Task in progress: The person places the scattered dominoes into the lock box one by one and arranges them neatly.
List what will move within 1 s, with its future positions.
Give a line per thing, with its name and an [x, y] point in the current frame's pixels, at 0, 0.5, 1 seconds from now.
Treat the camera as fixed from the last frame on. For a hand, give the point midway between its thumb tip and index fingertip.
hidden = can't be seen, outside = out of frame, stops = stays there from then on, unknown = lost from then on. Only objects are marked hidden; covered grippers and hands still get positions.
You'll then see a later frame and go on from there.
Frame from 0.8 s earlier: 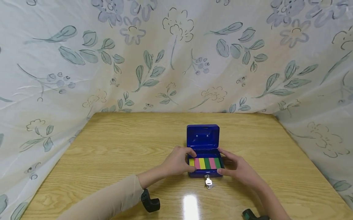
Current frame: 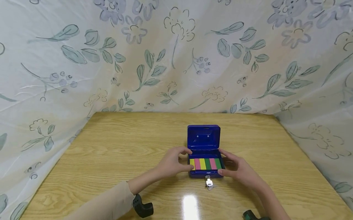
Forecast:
left hand: [195, 161] [185, 156] unknown

